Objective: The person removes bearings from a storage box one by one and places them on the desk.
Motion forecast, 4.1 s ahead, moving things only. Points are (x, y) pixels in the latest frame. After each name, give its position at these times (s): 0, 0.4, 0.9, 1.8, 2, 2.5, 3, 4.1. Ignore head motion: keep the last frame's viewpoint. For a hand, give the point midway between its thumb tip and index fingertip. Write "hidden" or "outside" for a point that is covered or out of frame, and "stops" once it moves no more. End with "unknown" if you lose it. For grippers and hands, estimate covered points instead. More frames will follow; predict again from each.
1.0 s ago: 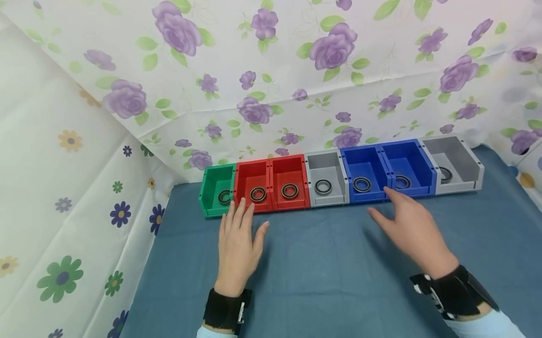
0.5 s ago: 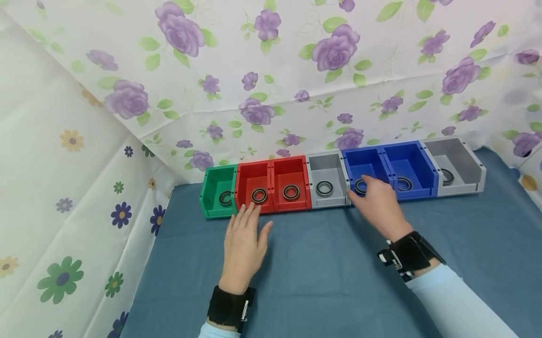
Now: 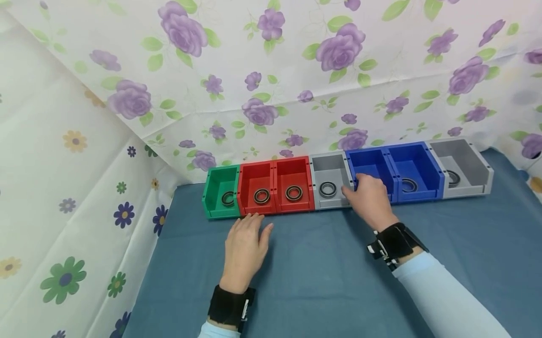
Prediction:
left hand: (265, 219) (252, 206) (226, 183) (231, 188) (231, 189) (229, 194) (229, 197) (237, 192)

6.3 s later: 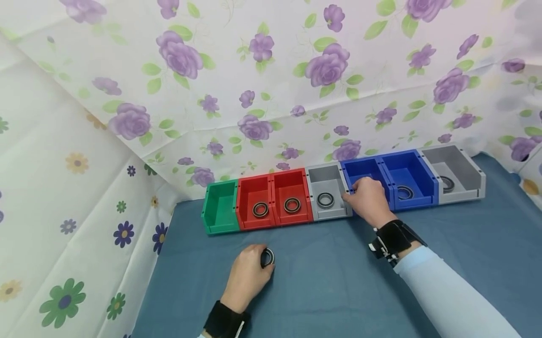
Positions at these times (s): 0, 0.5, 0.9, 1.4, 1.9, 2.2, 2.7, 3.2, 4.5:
black and silver ring bearing: (261, 209) (261, 209) (261, 209) (261, 209) (261, 209) (261, 208) (263, 206) (263, 204) (256, 195)
left hand: (267, 253) (267, 252) (261, 225) (256, 199) (259, 195) (259, 196) (263, 202) (263, 208) (257, 192)

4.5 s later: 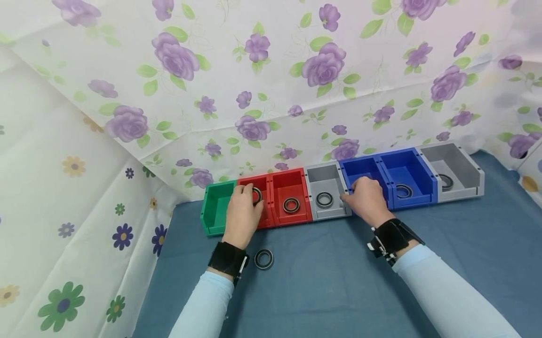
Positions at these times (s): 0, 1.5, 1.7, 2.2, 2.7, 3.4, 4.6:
black and silver ring bearing: (255, 195) (285, 234) (287, 241) (290, 253) (290, 257) stops
left hand: (255, 193) (286, 231) (289, 238) (291, 251) (291, 255) (290, 256) (291, 196)

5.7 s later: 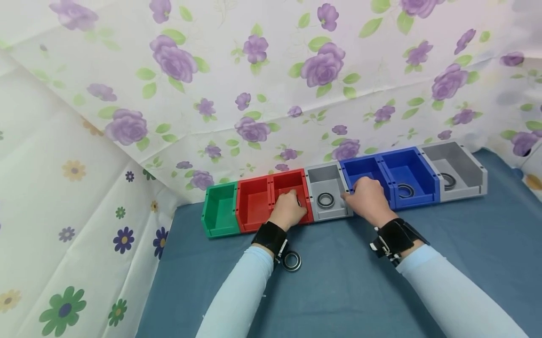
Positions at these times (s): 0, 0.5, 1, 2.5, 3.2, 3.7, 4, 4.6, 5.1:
black and silver ring bearing: (299, 202) (299, 202) (299, 203) (296, 207) (300, 211) (309, 226) (310, 230) (317, 242) (324, 252)
left hand: (297, 200) (298, 206) (297, 206) (296, 204) (303, 206) (312, 221) (312, 225) (317, 238) (324, 250)

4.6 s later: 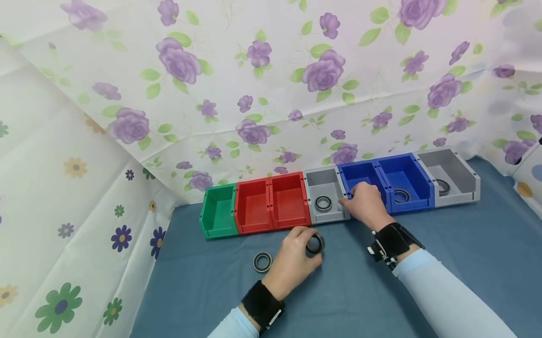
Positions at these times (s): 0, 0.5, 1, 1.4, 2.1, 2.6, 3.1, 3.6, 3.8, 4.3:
black and silver ring bearing: (314, 244) (321, 254) (325, 261) stops
left hand: (315, 240) (321, 252) (324, 257) (324, 259) (323, 259) (325, 238) (330, 200) (332, 192) stops

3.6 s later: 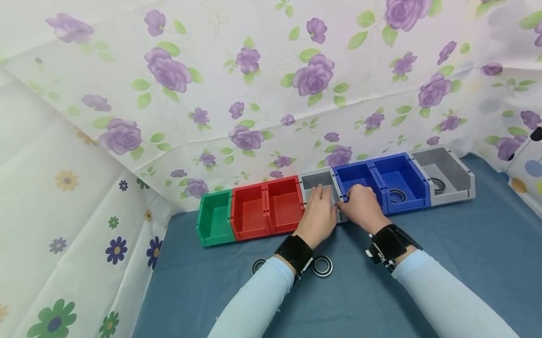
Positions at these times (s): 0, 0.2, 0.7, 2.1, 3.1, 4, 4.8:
black and silver ring bearing: hidden hidden hidden hidden (319, 212) (339, 242) (353, 261)
left hand: (328, 195) (327, 195) (328, 196) (327, 201) (319, 208) (340, 238) (353, 258)

